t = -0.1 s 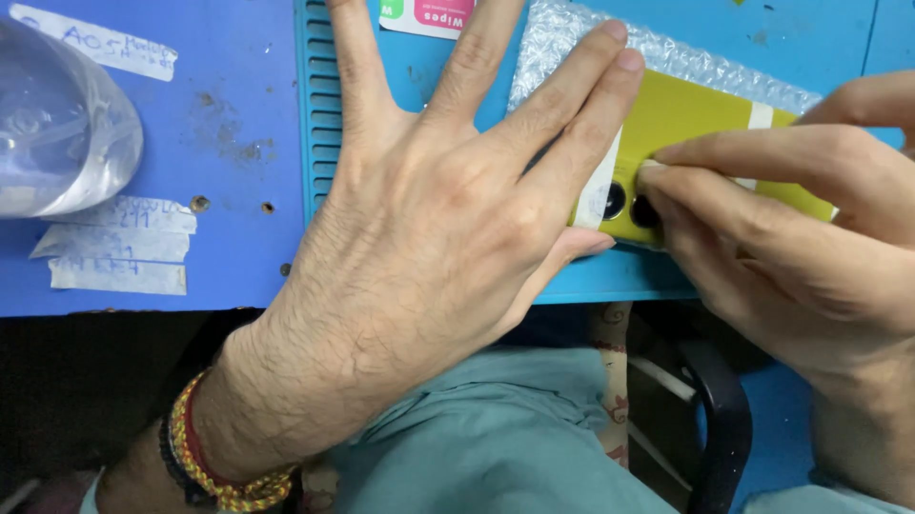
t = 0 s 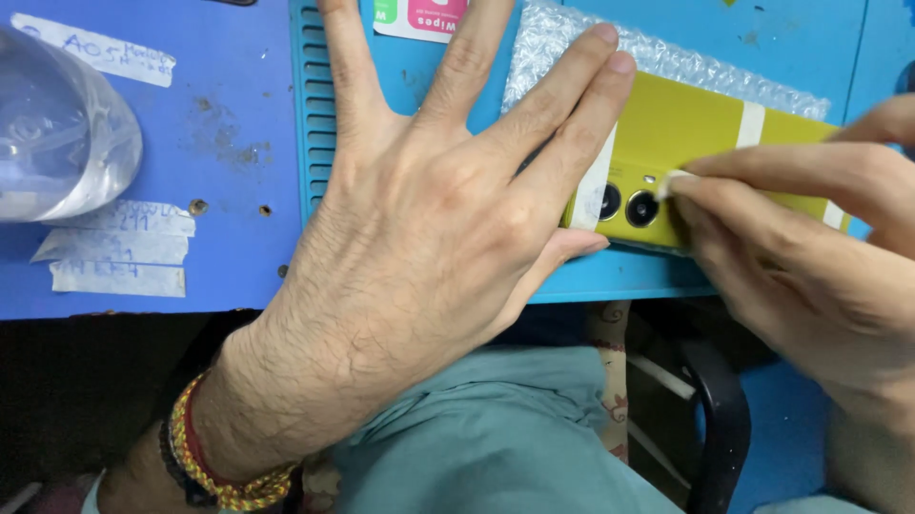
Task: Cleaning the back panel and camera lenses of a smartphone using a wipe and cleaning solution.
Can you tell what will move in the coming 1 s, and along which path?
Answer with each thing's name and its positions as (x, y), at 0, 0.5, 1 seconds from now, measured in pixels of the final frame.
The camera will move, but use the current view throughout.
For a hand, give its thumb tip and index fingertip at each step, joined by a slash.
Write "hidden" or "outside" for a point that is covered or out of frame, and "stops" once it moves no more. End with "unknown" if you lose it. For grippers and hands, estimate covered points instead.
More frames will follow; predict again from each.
small white wipe: (668, 183) (645, 379) hidden
left hand: (611, 230)/(613, 49) (569, 322)/(573, 281) (431, 462)/(434, 440)
right hand: (716, 214)/(683, 201) (660, 394)/(662, 377) (490, 416)/(497, 370)

